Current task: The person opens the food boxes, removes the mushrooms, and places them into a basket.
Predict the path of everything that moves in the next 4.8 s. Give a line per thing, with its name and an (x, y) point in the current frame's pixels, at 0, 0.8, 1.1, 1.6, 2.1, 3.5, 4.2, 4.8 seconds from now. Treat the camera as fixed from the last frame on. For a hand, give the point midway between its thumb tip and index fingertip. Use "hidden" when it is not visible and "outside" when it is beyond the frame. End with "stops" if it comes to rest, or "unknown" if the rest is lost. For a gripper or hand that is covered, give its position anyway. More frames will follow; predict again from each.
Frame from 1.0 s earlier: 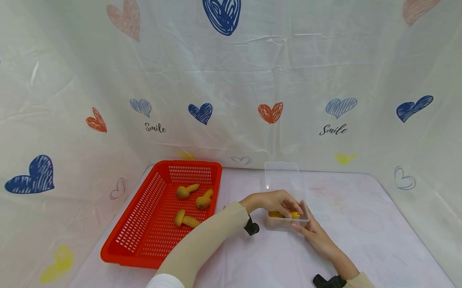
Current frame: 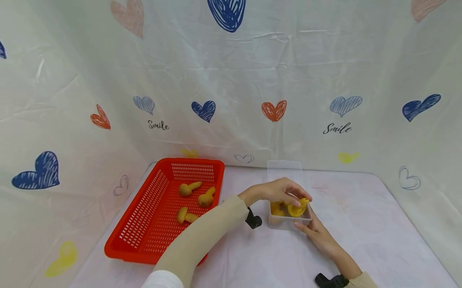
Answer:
slender yellow mushroom: (298, 208) (257, 192) (237, 187) (206, 186) (183, 192) (186, 199) stops
left hand: (305, 205) (264, 185) (243, 180) (210, 180) (188, 185) (185, 195) (199, 181) (239, 175)

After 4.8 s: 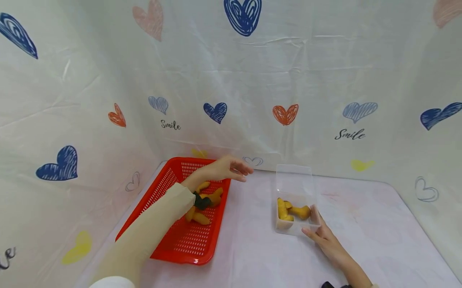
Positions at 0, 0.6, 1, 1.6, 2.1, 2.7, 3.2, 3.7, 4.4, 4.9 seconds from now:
broad-capped yellow mushroom: (283, 211) (283, 211) (283, 211) (283, 211) (283, 211) (288, 215) (288, 216) (288, 216) (294, 213) (299, 205)
left hand: (247, 177) (280, 196) (290, 206) (292, 222) (289, 224) (288, 224) (287, 225) (287, 224) (296, 220) (302, 207)

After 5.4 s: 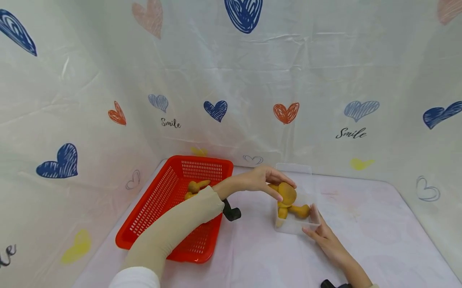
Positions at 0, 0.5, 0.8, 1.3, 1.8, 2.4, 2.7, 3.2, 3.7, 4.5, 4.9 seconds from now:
broad-capped yellow mushroom: (284, 194) (240, 183) (216, 185) (189, 194) (181, 200) (175, 204) stops
left hand: (288, 195) (242, 183) (218, 185) (189, 195) (181, 199) (176, 203) (177, 206) (178, 192) (206, 172) (281, 180) (302, 200)

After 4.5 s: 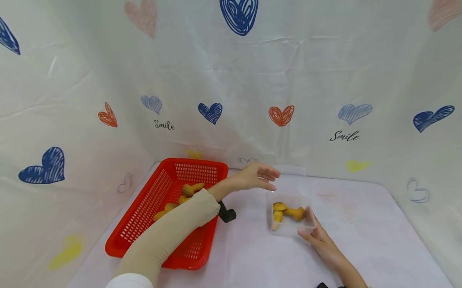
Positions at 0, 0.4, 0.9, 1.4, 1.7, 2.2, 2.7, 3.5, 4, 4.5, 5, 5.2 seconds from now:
brown-capped yellow mushroom: (296, 214) (296, 214) (296, 214) (298, 214) (298, 213) (298, 213) (299, 211) (298, 195) (278, 181) (238, 170) (211, 172) (206, 175)
left hand: (277, 183) (297, 204) (303, 208) (303, 215) (303, 216) (302, 216) (303, 211) (302, 192) (281, 177) (240, 164) (210, 167) (206, 171)

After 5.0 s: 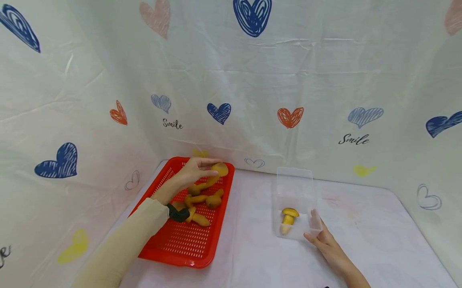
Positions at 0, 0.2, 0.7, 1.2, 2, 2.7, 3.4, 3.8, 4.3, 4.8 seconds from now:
brown-capped yellow mushroom: (218, 172) (213, 175) (213, 181) (214, 184) stops
left hand: (217, 167) (213, 171) (212, 177) (214, 181) (212, 172) (252, 169) (291, 205) (292, 222) (290, 231) (289, 230)

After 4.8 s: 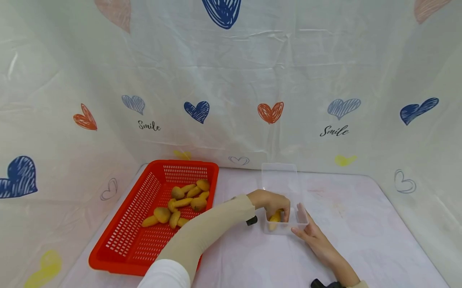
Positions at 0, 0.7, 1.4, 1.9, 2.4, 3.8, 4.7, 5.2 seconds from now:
thick-stemmed yellow mushroom: (275, 218) (279, 219) (284, 218) (288, 214) (288, 207) (208, 198) (184, 225) (183, 237)
left hand: (276, 225) (277, 226) (283, 223) (289, 220) (290, 211) (210, 202) (186, 229) (185, 240)

